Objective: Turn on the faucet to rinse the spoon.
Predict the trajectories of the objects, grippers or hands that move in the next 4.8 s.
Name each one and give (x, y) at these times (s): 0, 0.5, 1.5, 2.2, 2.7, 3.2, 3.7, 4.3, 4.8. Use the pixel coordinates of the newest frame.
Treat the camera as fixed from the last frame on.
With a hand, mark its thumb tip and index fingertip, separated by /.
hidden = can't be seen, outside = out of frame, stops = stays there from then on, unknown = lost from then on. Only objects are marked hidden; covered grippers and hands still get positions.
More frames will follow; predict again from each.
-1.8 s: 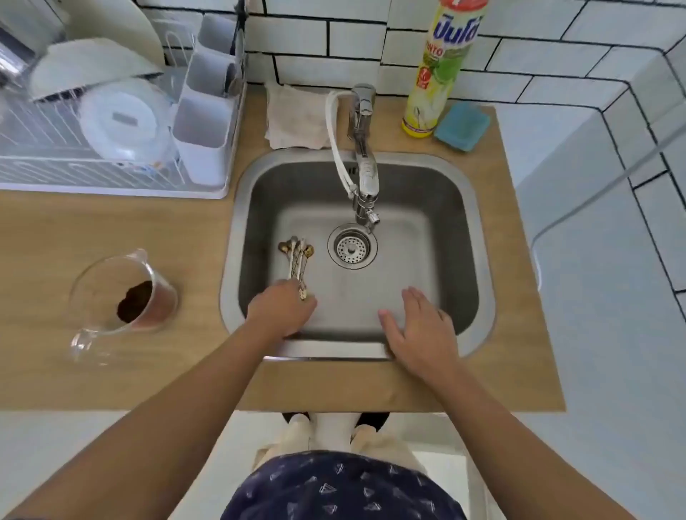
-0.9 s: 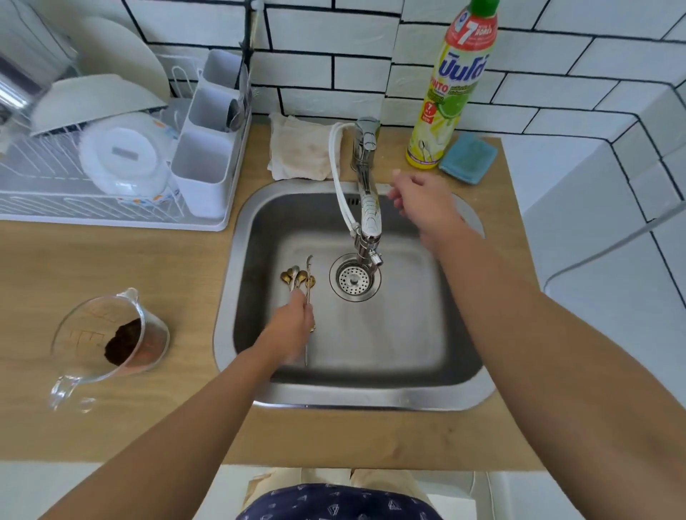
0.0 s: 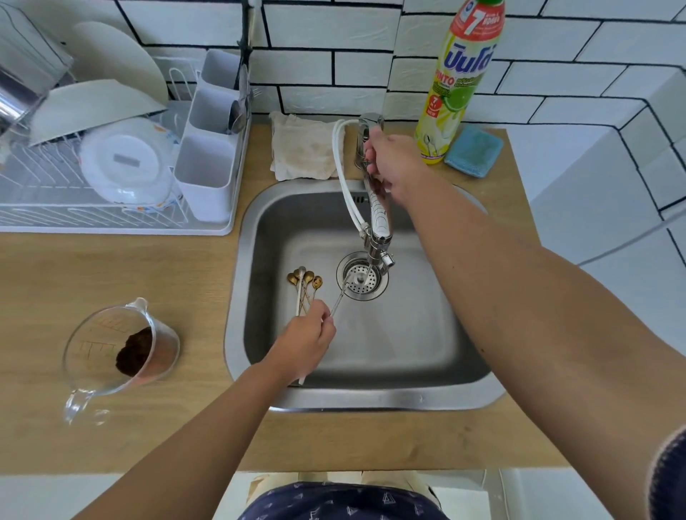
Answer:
left hand: (330, 318)/(330, 323) (348, 310)/(350, 318) (345, 312)/(345, 329) (343, 311)/(344, 331) (338, 315)/(335, 339) (336, 312)/(328, 332) (332, 311)/(331, 336) (332, 313)/(332, 335) (330, 308)/(332, 329)
right hand: (377, 128)/(366, 151) (368, 282)/(382, 273) (356, 280)/(356, 280) (362, 279)/(364, 283) (356, 280)/(355, 283) (365, 275)/(359, 277) (353, 283)/(354, 284) (351, 281)/(351, 280) (379, 269)/(372, 269)

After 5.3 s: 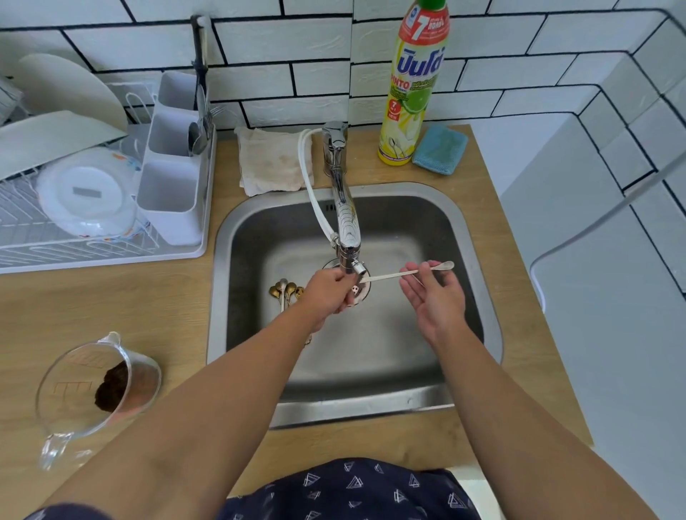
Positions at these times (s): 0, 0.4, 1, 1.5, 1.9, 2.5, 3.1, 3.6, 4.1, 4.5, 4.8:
long silver spoon: (402, 273) (333, 303) (322, 316) (330, 302) (399, 263) (315, 328) (318, 321) (325, 321) (319, 316) (320, 309) (324, 303)
left hand: (359, 271)/(361, 288) (321, 302)/(322, 323) (306, 329)/(303, 347) (313, 307)/(307, 334) (354, 279)/(362, 283) (307, 342)/(298, 360) (312, 346)/(310, 362) (319, 333)/(321, 348) (301, 325)/(300, 350) (308, 315)/(304, 330) (325, 293)/(329, 322)
right hand: (420, 265)/(424, 265) (323, 309)/(354, 288) (354, 281)/(343, 285) (362, 267)/(360, 272) (416, 251)/(412, 249) (345, 279)/(331, 287) (326, 284)/(314, 293) (347, 279)/(366, 262) (336, 286)/(343, 286) (340, 280)/(336, 284) (342, 278)/(335, 281)

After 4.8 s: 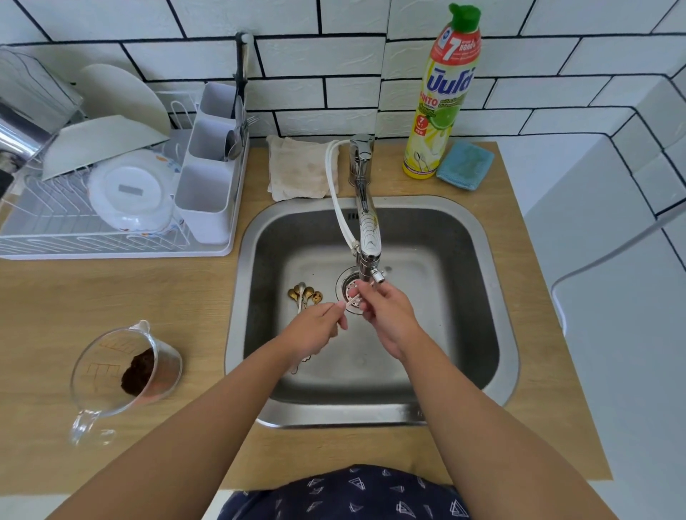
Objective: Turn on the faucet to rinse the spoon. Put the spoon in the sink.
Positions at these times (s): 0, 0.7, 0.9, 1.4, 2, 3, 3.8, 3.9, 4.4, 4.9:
long silver spoon: (341, 309) (392, 279) (403, 282) (387, 289) (407, 299) (386, 283) (382, 294) (378, 294) (376, 293) (373, 300)
long silver spoon: (299, 303) (299, 303) (299, 303) (299, 303) (299, 313) (357, 332) (363, 328) (362, 325) (358, 319) (359, 330)
left hand: (342, 299)/(345, 328) (371, 281)/(350, 308) (359, 294)/(368, 297) (357, 305)/(363, 307) (295, 327)/(290, 317) (345, 323)/(351, 333) (347, 322)/(354, 331) (346, 321)/(353, 330) (344, 318)/(352, 327) (341, 329)/(346, 338)
right hand: (360, 285)/(353, 288) (394, 273)/(390, 277) (416, 268)/(416, 273) (400, 274)/(392, 275) (399, 288)/(392, 291) (353, 297)/(363, 292) (362, 282)/(361, 293) (356, 288)/(356, 295) (356, 283)/(354, 289) (364, 282)/(351, 291)

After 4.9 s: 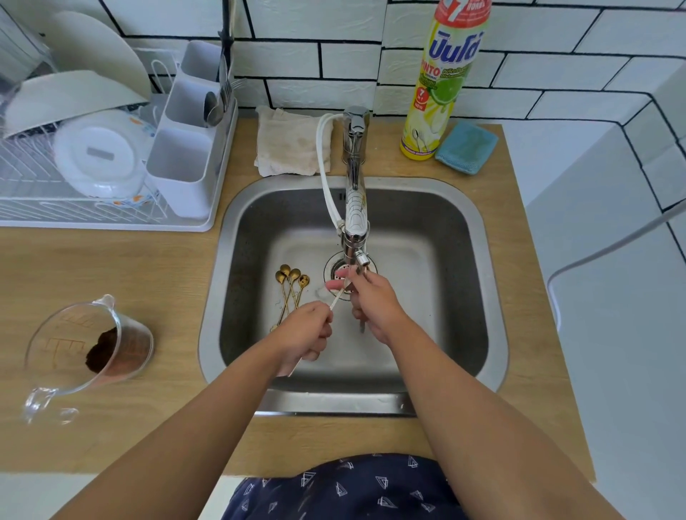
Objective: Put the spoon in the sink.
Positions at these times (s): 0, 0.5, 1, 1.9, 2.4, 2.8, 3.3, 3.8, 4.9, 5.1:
long silver spoon: (360, 285) (362, 285) (363, 285) (367, 276) (381, 271) (416, 266) (403, 265) (405, 258) stops
long silver spoon: (328, 313) (324, 310) (324, 320) (325, 309) (348, 286) (379, 268) (374, 266) (377, 259) (372, 267) (373, 261)
left hand: (325, 314)/(329, 324) (331, 294)/(325, 323) (330, 304)/(328, 325) (323, 307)/(328, 329) (343, 286)/(341, 307) (345, 276)/(350, 287) (351, 274)/(332, 300) (347, 263)/(338, 293) (352, 272)/(353, 298) (345, 265)/(334, 298)
right hand: (352, 267)/(338, 275) (334, 277)/(336, 280) (338, 278)/(337, 277) (351, 266)/(344, 275) (357, 268)/(356, 277) (387, 257)/(396, 271) (373, 258)/(382, 275) (381, 248)/(388, 265) (379, 249)/(386, 267) (376, 248)/(382, 264)

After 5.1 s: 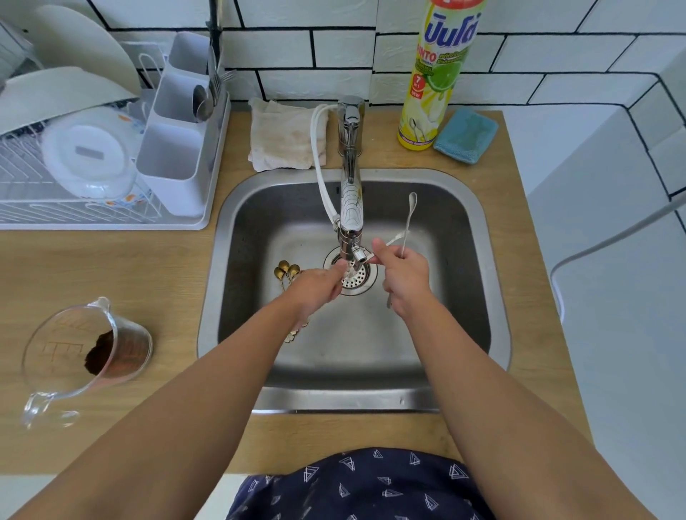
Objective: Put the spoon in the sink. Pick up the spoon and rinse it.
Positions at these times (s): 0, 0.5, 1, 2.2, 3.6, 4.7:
long silver spoon: (403, 249) (379, 255) (363, 280) (415, 243) (362, 276) (403, 267)
long silver spoon: (371, 256) (351, 271) (337, 280) (390, 246) (318, 299) (399, 269)
left hand: (344, 260)/(333, 294) (332, 285)/(337, 296) (334, 288)/(329, 302) (353, 263)/(361, 276) (314, 298)/(315, 320) (293, 287)/(282, 289)
right hand: (375, 242)/(381, 259) (350, 259)/(356, 263) (333, 277)/(337, 287) (386, 236)/(389, 250) (351, 259)/(337, 266) (393, 253)/(380, 260)

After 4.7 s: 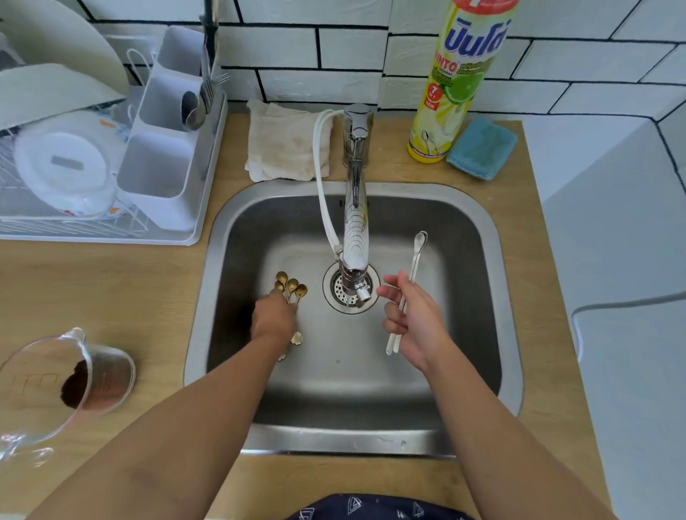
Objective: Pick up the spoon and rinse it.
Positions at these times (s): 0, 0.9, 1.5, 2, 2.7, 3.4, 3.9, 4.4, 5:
long silver spoon: (408, 292) (404, 305) (374, 300) (368, 292) (362, 306) (373, 296) (373, 294) (372, 294) (375, 285)
long silver spoon: (404, 294) (408, 305) (374, 300) (368, 292) (362, 306) (376, 296) (375, 294) (375, 294) (380, 285)
small gold spoon: (282, 301) (338, 318) (341, 308) (342, 303) (338, 312) (332, 323) (335, 316) (326, 320) (339, 308)
left hand: (290, 303)/(279, 304) (339, 316)/(337, 326) (341, 312)/(340, 322) (342, 315)/(344, 321) (336, 323)/(333, 330) (327, 327)/(331, 342) (326, 318)/(330, 336) (317, 322)/(319, 340) (330, 315)/(342, 328)
right hand: (399, 276)/(384, 283) (380, 292)/(381, 298) (339, 311)/(349, 295) (337, 297)/(345, 292) (334, 301)/(336, 306) (350, 282)/(348, 297) (349, 283)/(343, 289) (341, 295)/(345, 290) (356, 277)/(347, 285)

